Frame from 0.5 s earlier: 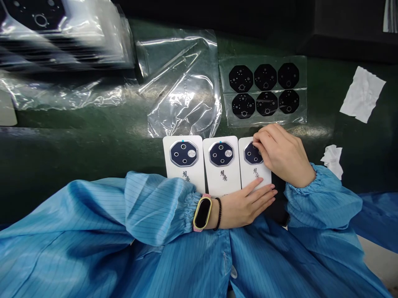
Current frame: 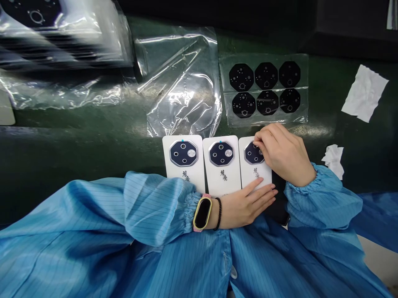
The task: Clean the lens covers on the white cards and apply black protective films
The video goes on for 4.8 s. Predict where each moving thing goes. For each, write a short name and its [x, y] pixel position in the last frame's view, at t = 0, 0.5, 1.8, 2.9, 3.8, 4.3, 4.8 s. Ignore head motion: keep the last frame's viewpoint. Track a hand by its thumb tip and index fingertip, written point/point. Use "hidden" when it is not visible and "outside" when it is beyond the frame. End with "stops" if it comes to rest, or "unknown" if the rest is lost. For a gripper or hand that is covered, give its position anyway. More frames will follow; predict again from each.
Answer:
blue lens film: [253, 153] [253, 153] [252, 152] [284, 192] [293, 143] stops
left hand: [262, 210]/[272, 198] [261, 209]/[272, 198] [261, 208]/[272, 197] [263, 208]/[273, 196] [238, 210]/[250, 181] stops
right hand: [256, 136]/[254, 142] [256, 138]/[255, 144] [255, 137]/[253, 143] [292, 173]/[293, 184] [212, 135]/[214, 144] [216, 135]/[220, 144] [217, 137]/[217, 143]

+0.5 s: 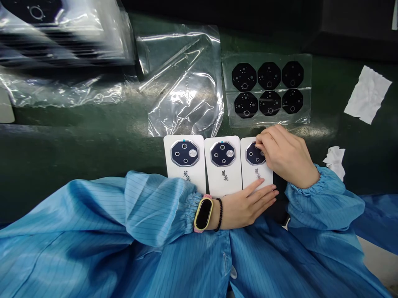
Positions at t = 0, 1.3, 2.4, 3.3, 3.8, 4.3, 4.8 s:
blue lens film: [254, 153] [254, 153] [286, 193] [296, 144] stops
left hand: [262, 209]/[273, 199] [262, 209]/[273, 198] [264, 209]/[275, 197] [239, 211]/[251, 181] stops
right hand: [258, 139]/[256, 145] [257, 138]/[255, 143] [294, 175]/[295, 186] [213, 135]/[216, 144] [218, 135]/[221, 144] [218, 137]/[218, 143] [221, 135]/[221, 142]

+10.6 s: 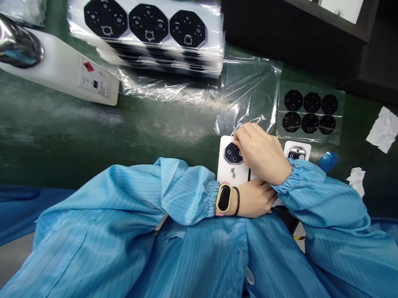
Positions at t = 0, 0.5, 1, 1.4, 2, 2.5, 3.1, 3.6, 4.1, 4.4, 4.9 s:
blue lens film: [233, 153] [233, 153] [233, 153] [230, 156] [291, 172] [334, 161] [339, 161] stops
crumpled white wipe: [356, 180] [356, 180] [356, 180] [356, 180] [356, 180] [356, 180] outside outside hidden outside hidden
left hand: [271, 210]/[266, 196] [272, 210]/[266, 196] [271, 209]/[264, 198] [273, 208]/[272, 201] [274, 211]/[284, 188] [281, 209]/[288, 186] [287, 210]/[290, 187] [289, 210]/[290, 187] [279, 210]/[288, 187] [279, 211]/[289, 187] [344, 180]/[338, 179]
right hand: [240, 139]/[235, 143] [242, 138]/[237, 142] [240, 137]/[235, 145] [240, 154]/[237, 162] [301, 168]/[302, 177] [342, 157]/[337, 161] [361, 174]/[360, 170] [371, 170]/[366, 173] [367, 166]/[367, 169] [327, 169]/[326, 168] [333, 181]/[338, 177]

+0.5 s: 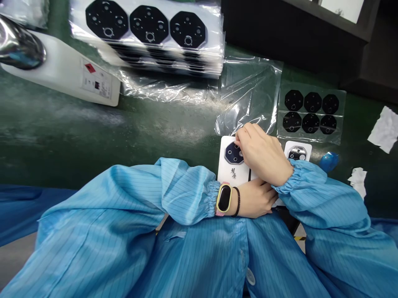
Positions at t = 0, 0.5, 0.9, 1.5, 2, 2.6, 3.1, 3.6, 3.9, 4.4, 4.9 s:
blue lens film: [234, 153] [233, 153] [230, 156] [291, 172] [335, 161] [340, 161] stops
crumpled white wipe: [358, 181] [358, 181] [358, 181] [358, 181] [358, 181] [364, 183] [373, 186] [371, 187] [334, 182] [348, 190] [361, 199]
left hand: [272, 210]/[266, 196] [272, 209]/[264, 198] [273, 209]/[273, 202] [275, 211]/[284, 188] [282, 209]/[288, 186] [288, 210]/[290, 187] [289, 211]/[290, 187] [279, 210]/[288, 187] [279, 211]/[289, 187] [344, 181]/[338, 179] [344, 179]/[335, 183]
right hand: [242, 139]/[237, 142] [240, 138]/[235, 146] [240, 154]/[237, 162] [301, 168]/[302, 177] [343, 157]/[338, 161] [363, 174]/[361, 170] [372, 170]/[368, 173] [368, 166]/[368, 169] [328, 169]/[327, 168] [333, 181]/[339, 177] [329, 184]/[341, 179]

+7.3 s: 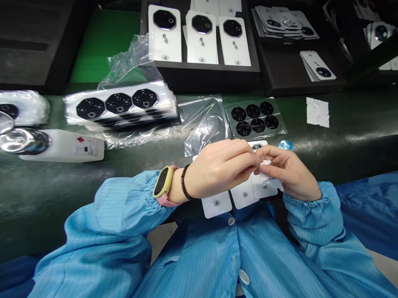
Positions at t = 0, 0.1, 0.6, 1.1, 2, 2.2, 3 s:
crumpled white wipe: [269, 175] [270, 179] [270, 190] [265, 177] [13, 143] [16, 144] [12, 142]
left hand: [255, 162]/[253, 167] [254, 167]/[251, 172] [254, 191]/[240, 196] [240, 193]/[227, 198] [240, 220]/[249, 219] [239, 223]/[258, 223] [239, 225]/[262, 221]
right hand: [256, 167]/[254, 165] [257, 171]/[256, 171] [252, 186]/[252, 184] [242, 171]/[249, 169] outside/[24, 141] [3, 132]/[27, 142] outside/[25, 139]

